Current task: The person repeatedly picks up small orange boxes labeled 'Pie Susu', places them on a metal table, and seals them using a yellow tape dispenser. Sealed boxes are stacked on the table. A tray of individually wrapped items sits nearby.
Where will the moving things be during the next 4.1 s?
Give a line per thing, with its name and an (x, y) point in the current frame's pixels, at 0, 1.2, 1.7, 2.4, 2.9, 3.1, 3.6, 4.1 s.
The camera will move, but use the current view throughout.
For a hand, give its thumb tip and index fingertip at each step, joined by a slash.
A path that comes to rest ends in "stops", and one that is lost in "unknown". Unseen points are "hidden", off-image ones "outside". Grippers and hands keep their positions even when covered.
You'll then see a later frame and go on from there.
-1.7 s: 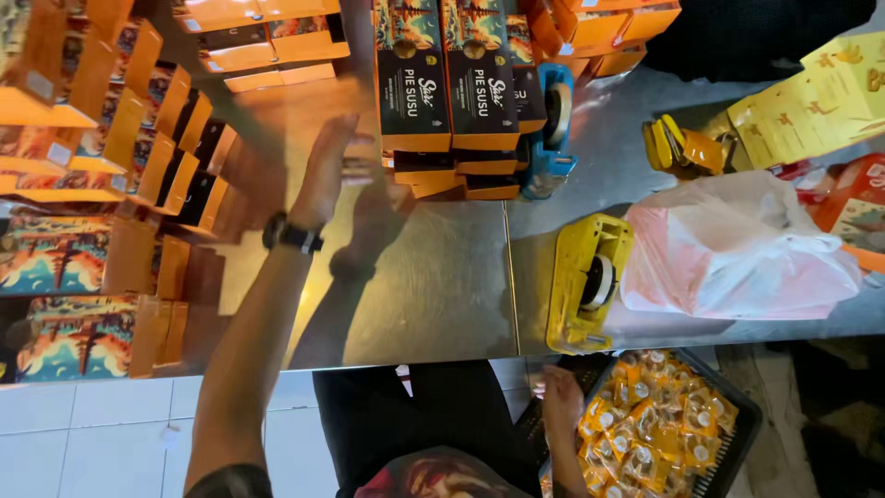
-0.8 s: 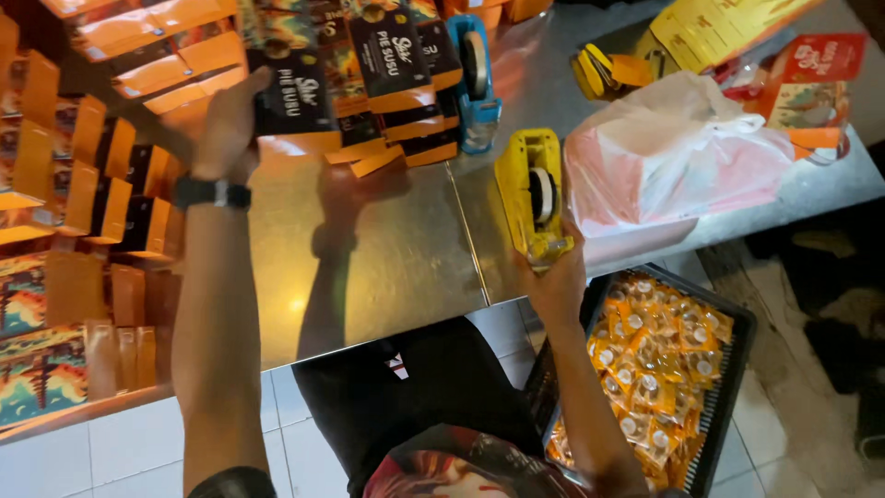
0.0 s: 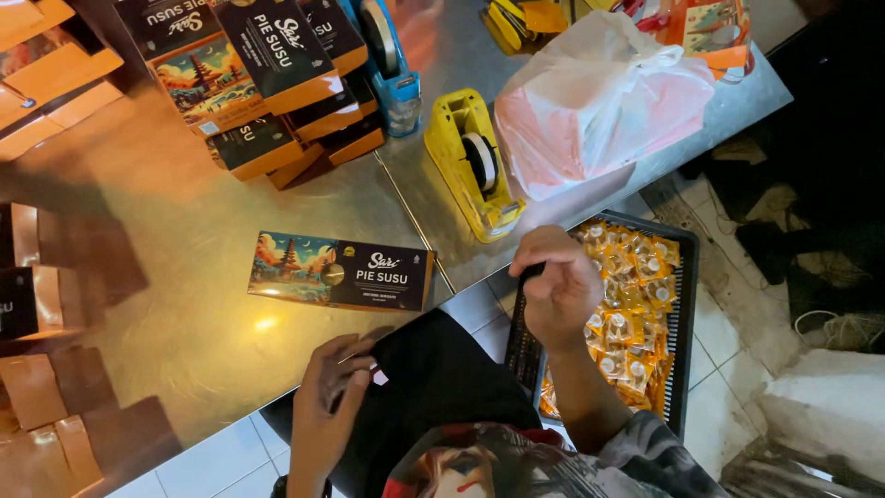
black and orange Pie Susu box: (342, 271) (343, 276) (377, 302) (370, 289) (370, 291) (372, 290) (365, 289) (363, 283)
left hand: (365, 370)/(355, 338) (385, 320)/(358, 252) (377, 344)/(375, 311) (365, 321)/(359, 300) (366, 317)/(369, 298) (360, 321)/(369, 302) (371, 329)/(353, 295) (384, 289)/(353, 295)
right hand: (533, 286)/(524, 263) (521, 256)/(508, 273) (443, 326)/(438, 345) (388, 317)/(386, 341) (375, 311)/(378, 337) (377, 310)/(374, 333) (381, 320)/(394, 330) (520, 186)/(517, 188)

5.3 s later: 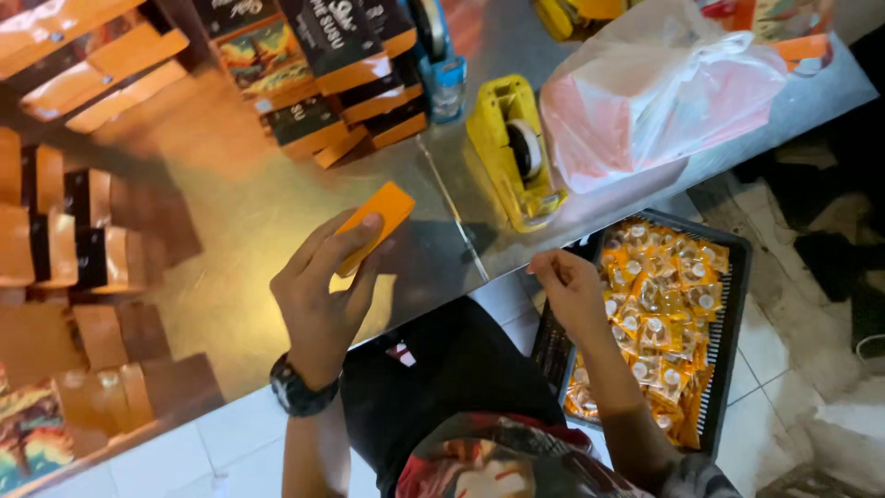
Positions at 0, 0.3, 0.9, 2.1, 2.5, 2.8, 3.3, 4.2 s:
black and orange Pie Susu box: (371, 230) (408, 258) (404, 261) (388, 253) (389, 257) (393, 262) (391, 265) (377, 266)
left hand: (388, 241)/(378, 224) (422, 271)/(419, 266) (428, 276)/(427, 274) (406, 268)/(415, 256) (414, 270)/(409, 275) (418, 275)/(413, 284) (421, 284)/(417, 287) (398, 282)/(417, 264)
right hand: (534, 255)/(529, 273) (467, 278)/(463, 300) (442, 273)/(437, 299) (465, 280)/(456, 304) (442, 267)/(450, 298) (432, 268)/(444, 305) (433, 270)/(445, 307) (439, 293)/(434, 319)

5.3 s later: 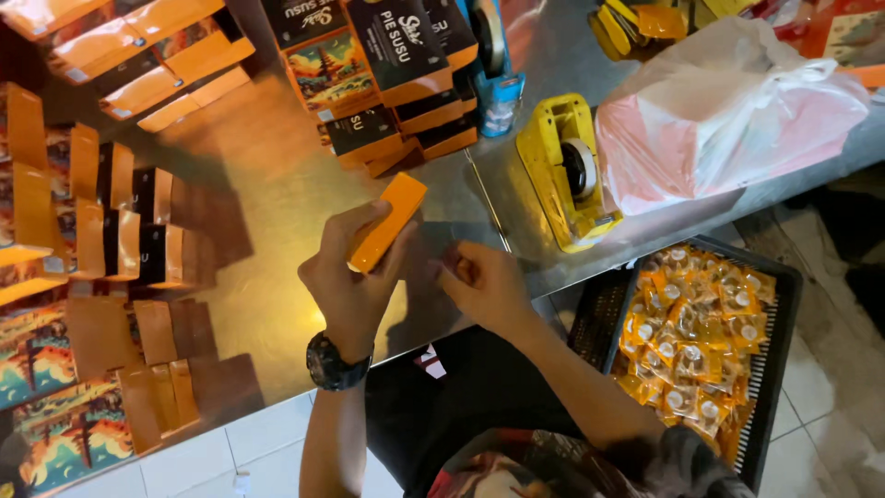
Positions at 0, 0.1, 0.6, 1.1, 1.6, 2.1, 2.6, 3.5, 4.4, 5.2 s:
black and orange Pie Susu box: (386, 224) (370, 219) (403, 258) (349, 286) (356, 273) (411, 304) (416, 309) (427, 322) (378, 381) (292, 322)
left hand: (411, 226)/(382, 203) (396, 223)/(325, 201) (370, 321)/(306, 291) (375, 285)/(369, 275) (365, 284)/(340, 280) (413, 311)/(399, 316) (434, 328)/(422, 332) (419, 346)/(431, 324) (366, 418)/(331, 390) (332, 388)/(342, 355)
right hand: (429, 266)/(457, 284) (506, 250)/(500, 245) (613, 207)/(594, 220) (621, 240)/(611, 252) (592, 256)/(591, 268) (492, 324)/(489, 344) (453, 337)/(453, 362) (438, 335)/(449, 358) (447, 323)/(423, 294) (431, 81)/(435, 117)

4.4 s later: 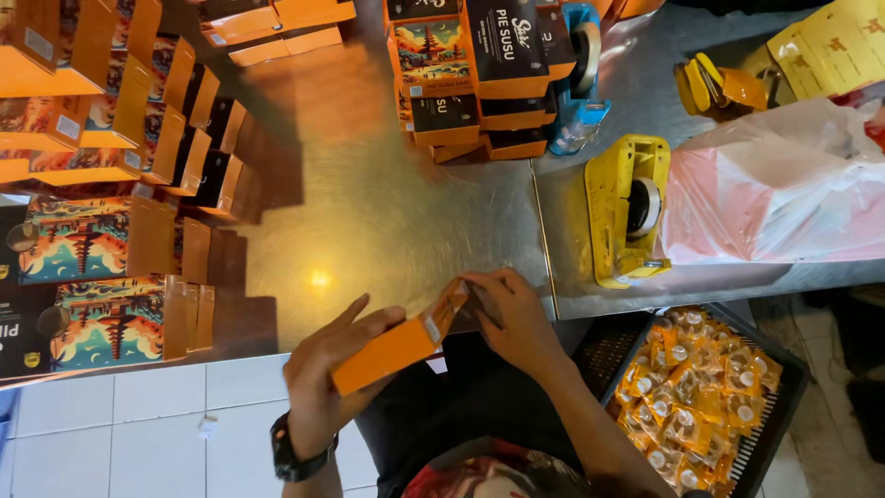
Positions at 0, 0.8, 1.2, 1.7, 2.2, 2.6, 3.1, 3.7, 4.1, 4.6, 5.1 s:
black and orange Pie Susu box: (401, 343) (326, 267) (319, 254) stops
black and orange Pie Susu box: (506, 35) (513, 37) (519, 145) (478, 278) (472, 263) (464, 271) (484, 272) (489, 269) (481, 264) (489, 259) (538, 250)
left hand: (402, 367)/(378, 330) (350, 340)/(369, 310) (439, 306)/(428, 291) (458, 294)/(470, 287) (442, 288)/(467, 263) (440, 297)/(445, 279) (462, 297)/(466, 299) (455, 293)/(476, 280) (462, 292)/(474, 270) (531, 269)/(518, 202) (533, 275)/(535, 267)
right hand: (477, 309)/(462, 274) (537, 70)/(525, 107) (564, 206)/(573, 235) (598, 259)/(592, 268) (672, 244)/(655, 255) (604, 325)/(595, 340) (487, 286)/(487, 308) (487, 284)/(483, 305) (480, 278)/(485, 297) (661, 254)/(668, 253) (659, 250)/(658, 262)

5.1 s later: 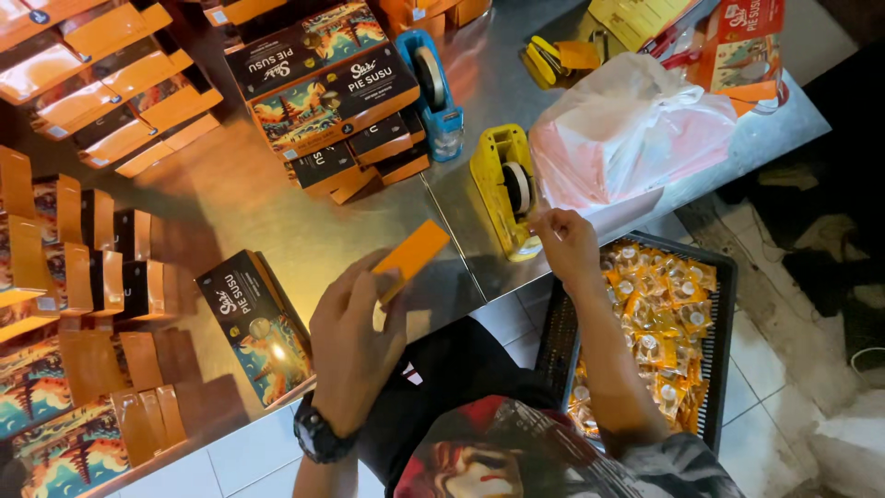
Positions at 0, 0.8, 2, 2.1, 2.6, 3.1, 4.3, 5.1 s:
black and orange Pie Susu box: (405, 263) (368, 288) (336, 260) (336, 256) (352, 261) (363, 245) (351, 256) (366, 271)
left hand: (406, 286)/(397, 281) (390, 310)/(394, 320) (364, 283)/(354, 258) (355, 262)/(345, 256) (305, 315)/(262, 317) (372, 290)/(329, 239) (369, 286)/(365, 277) (388, 295)/(390, 294)
right hand: (533, 218)/(537, 228) (407, 300)/(412, 319) (374, 274)/(385, 295) (372, 275)/(391, 291) (425, 296)/(424, 252) (403, 246)/(388, 254) (527, 267)/(527, 281) (402, 290)/(404, 314)

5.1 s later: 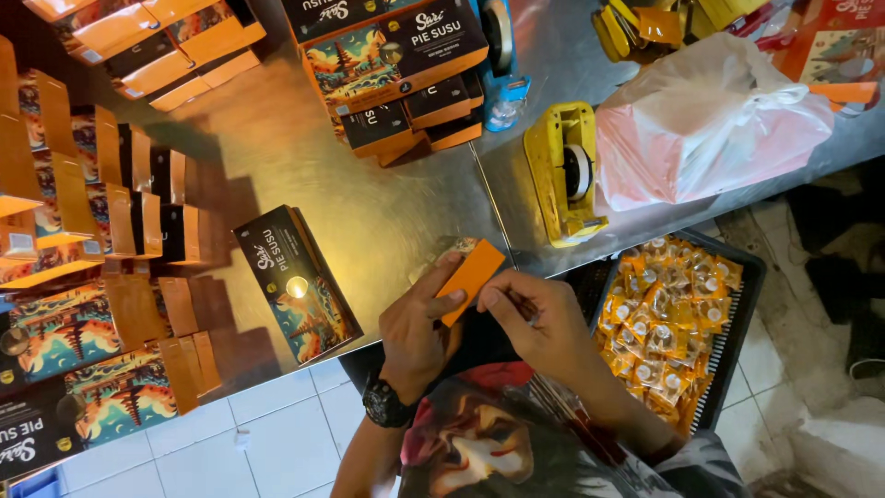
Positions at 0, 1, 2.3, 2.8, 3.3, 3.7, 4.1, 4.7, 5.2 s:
black and orange Pie Susu box: (465, 278) (438, 270) (398, 280) (361, 263) (361, 253) stops
black and orange Pie Susu box: (396, 53) (396, 53) (396, 53) (396, 53) (401, 63) (400, 65) (488, 237) (456, 236) (458, 235)
left hand: (463, 291)/(465, 290) (434, 293)/(447, 268) (308, 348)/(250, 338) (326, 333)/(273, 309) (333, 341)/(258, 342) (318, 340)/(227, 350) (508, 266)/(485, 220) (460, 256)/(453, 258) (464, 257)/(458, 256)
right hand: (482, 291)/(480, 314) (449, 283)/(460, 301) (437, 320)/(430, 259) (402, 331)/(383, 265) (330, 141)/(333, 68) (386, 93)/(369, 52) (516, 246)/(494, 213) (609, 197)/(604, 218) (569, 267)/(572, 280)

